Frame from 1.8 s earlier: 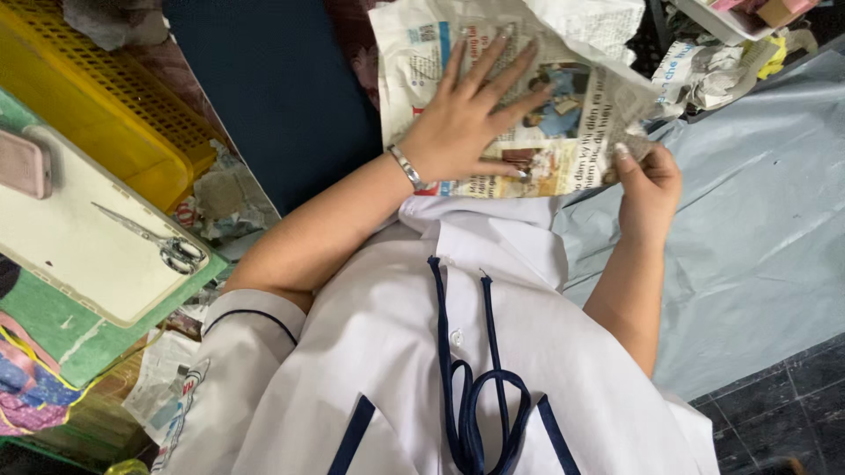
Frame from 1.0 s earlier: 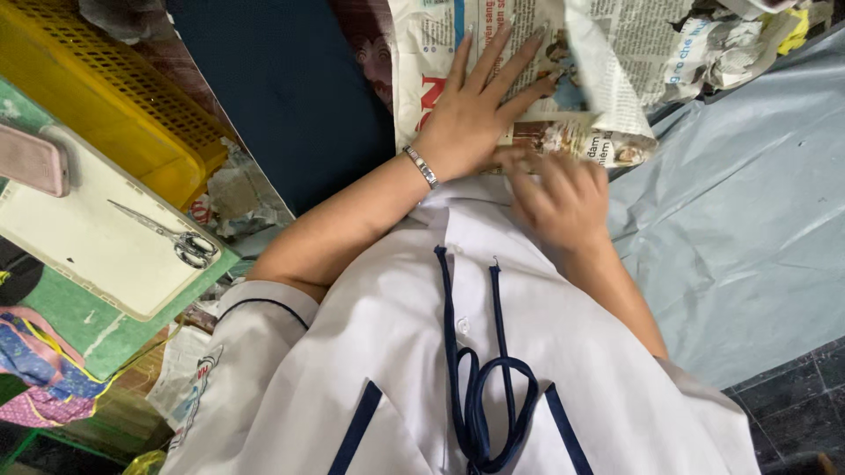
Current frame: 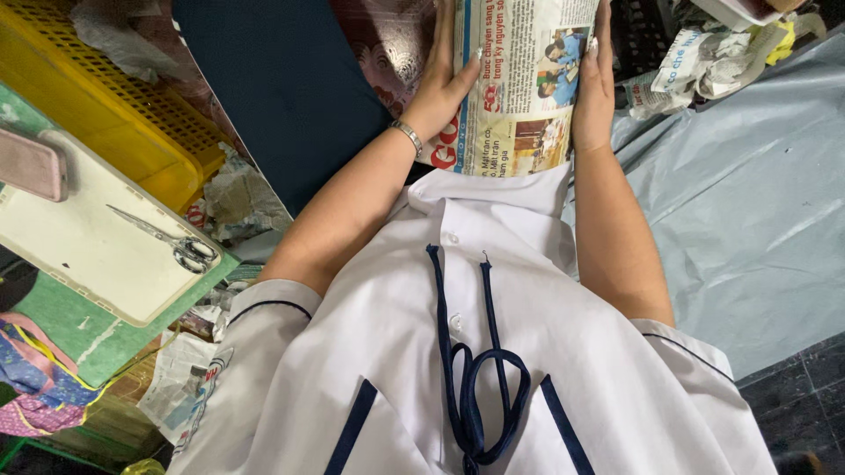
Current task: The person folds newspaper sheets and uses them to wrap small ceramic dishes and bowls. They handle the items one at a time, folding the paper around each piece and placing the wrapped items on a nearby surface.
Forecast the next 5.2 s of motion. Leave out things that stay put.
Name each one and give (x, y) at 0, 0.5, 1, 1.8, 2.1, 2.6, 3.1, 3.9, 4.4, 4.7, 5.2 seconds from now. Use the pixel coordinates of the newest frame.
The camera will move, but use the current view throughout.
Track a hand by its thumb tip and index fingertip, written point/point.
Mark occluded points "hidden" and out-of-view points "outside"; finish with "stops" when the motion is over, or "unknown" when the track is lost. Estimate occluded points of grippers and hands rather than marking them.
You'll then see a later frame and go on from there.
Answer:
newspaper sheet with red masthead and blue stripe: (518, 82) (517, 83) (503, 58) (516, 91) (508, 81) (517, 84) (510, 81) (525, 82) (532, 82) (578, 71) (519, 85)
left hand: (489, 56)/outside (446, 41)/(445, 15) (410, 77)/(416, 57) (435, 111)/(426, 101) (435, 94)/(430, 84) (424, 89)/(430, 98) (423, 47)/(405, 27) (525, 102)/(491, 0) (505, 80)/outside (519, 151)/(504, 45) (487, 130)/(514, 118)
right hand: (590, 54)/(604, 8) (571, 114)/(579, 85) (517, 143)/(517, 107) (595, 137)/(598, 116) (574, 132)/(580, 124) (580, 113)/(574, 115) (566, 116)/(611, 97) (558, 113)/(584, 66) (557, 122)/(587, 94) (648, 116)/(728, 104) (529, 181)/(522, 169)

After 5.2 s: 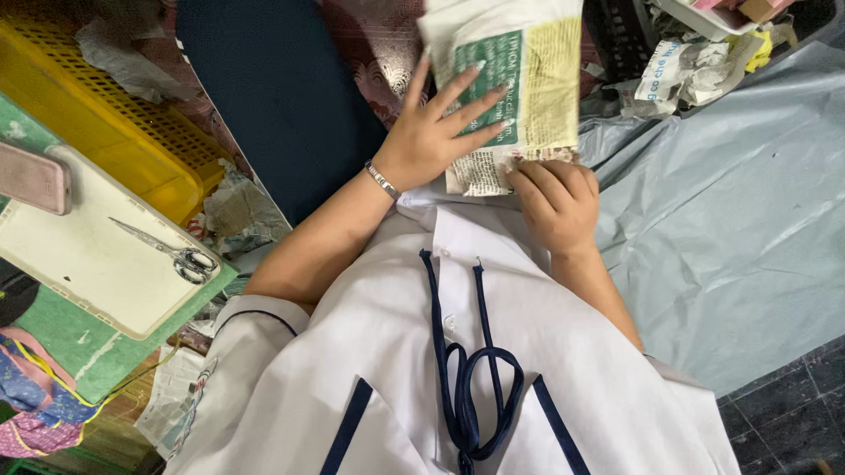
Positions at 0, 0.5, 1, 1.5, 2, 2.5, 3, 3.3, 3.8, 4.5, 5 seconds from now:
newspaper sheet with red masthead and blue stripe: (508, 95) (498, 96) (506, 79) (502, 82) outside outside outside outside outside outside outside
left hand: (479, 137)/(504, 126) (461, 120)/(488, 119) (474, 142)/(484, 126) (464, 73)/(433, 67) outside outside outside outside outside outside outside
right hand: (519, 185)/(512, 173) (555, 165)/(547, 161) (554, 137)/(560, 131) (549, 95)/(575, 92) (536, 24)/outside outside outside outside outside outside outside

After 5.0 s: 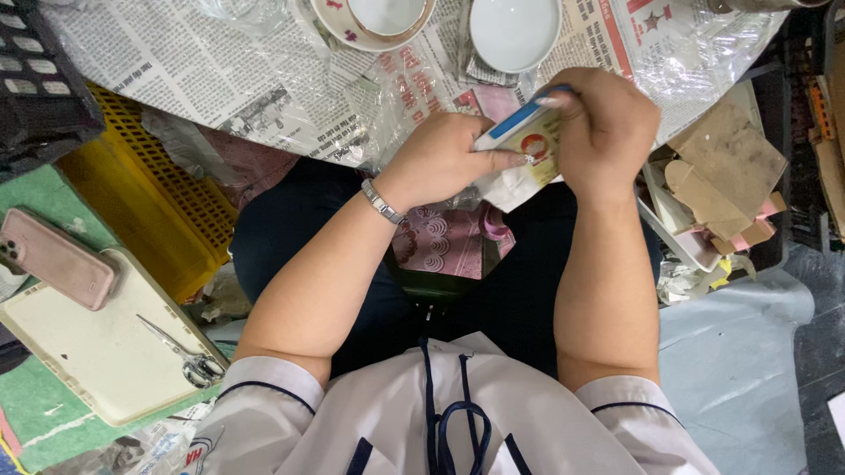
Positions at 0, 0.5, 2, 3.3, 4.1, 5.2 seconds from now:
newspaper sheet with red masthead and blue stripe: (520, 152) (508, 82) (465, 50) stops
small white ceramic dish: (515, 28) (515, 28) (503, 29) (507, 49) stops
crumpled newspaper sheet with blue headline: hidden hidden hidden hidden (507, 12) (552, 10)
left hand: (521, 163)/(499, 160) (466, 99)/(456, 98) (501, 116)/(470, 134) outside (427, 7)/outside (437, 3)/outside
right hand: (551, 92)/(554, 86) (568, 96)/(576, 54) (533, 99)/(503, 46) outside (504, 82)/outside (676, 9)/(642, 19)

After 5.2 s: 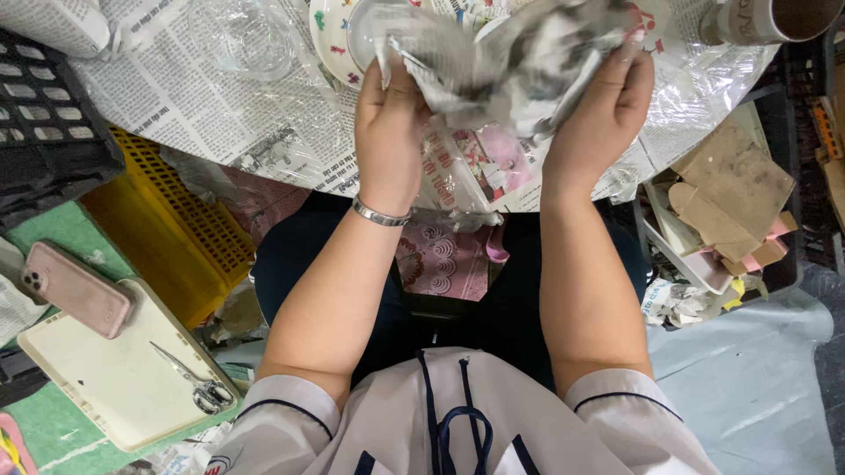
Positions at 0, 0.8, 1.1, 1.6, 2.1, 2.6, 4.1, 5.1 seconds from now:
crumpled newspaper sheet with blue headline: (508, 63) (489, 71) (578, 57) (638, 56) (598, 115) (549, 352) (520, 347) (546, 353)
white bowl with dark blue rim: hidden (478, 88) (465, 70) (364, 47) (382, 82) hidden hidden hidden
left hand: (398, 66)/(423, 47) (476, 98)/(451, 43) (422, 77)/(411, 34) (331, 67)/(323, 45) (351, 90)/(330, 66) (492, 474)/(493, 448) (530, 367)/(562, 341) (481, 361)/(489, 350)
right hand: (626, 56)/(597, 65) (581, 51)/(563, 70) (651, 50)/(659, 30) (714, 74)/(705, 37) (709, 135)/(699, 91) (655, 332)/(665, 312) (598, 314)/(585, 307) (573, 374)/(566, 363)

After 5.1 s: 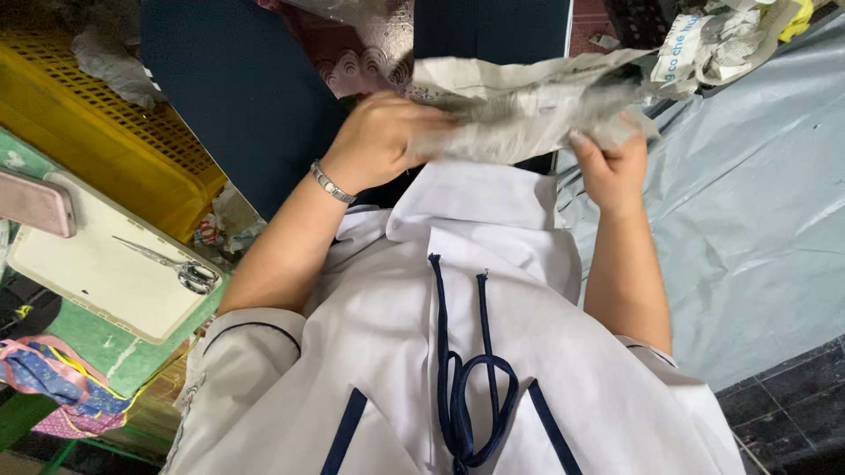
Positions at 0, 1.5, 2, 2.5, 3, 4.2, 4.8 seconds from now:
crumpled newspaper sheet with blue headline: (528, 108) (503, 92) (488, 95) (500, 97) (515, 110) (500, 94) (492, 98)
left hand: (437, 140)/(447, 125) (471, 129)/(445, 60) (506, 174)/(518, 109) (464, 168)/(520, 112) (438, 172)/(474, 164) (467, 76)/(428, 67) (469, 88)/(424, 28)
right hand: (575, 130)/(566, 123) (559, 117)/(578, 119) (578, 113)/(610, 94) (557, 134)/(540, 122) (504, 231)/(485, 188) (533, 71)/(584, 49) (483, 133)/(514, 71)

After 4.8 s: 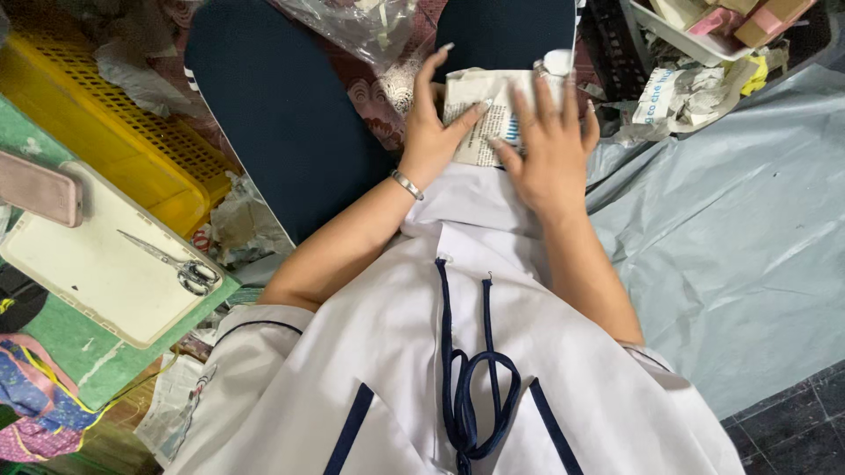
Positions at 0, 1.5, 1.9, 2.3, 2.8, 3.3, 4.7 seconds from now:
crumpled newspaper sheet with blue headline: (502, 116) (480, 7) outside outside outside outside hidden
left hand: (482, 106)/(445, 51) (446, 31)/outside outside outside outside outside outside
right hand: (493, 146)/(523, 93) (492, 59)/outside outside outside outside outside outside

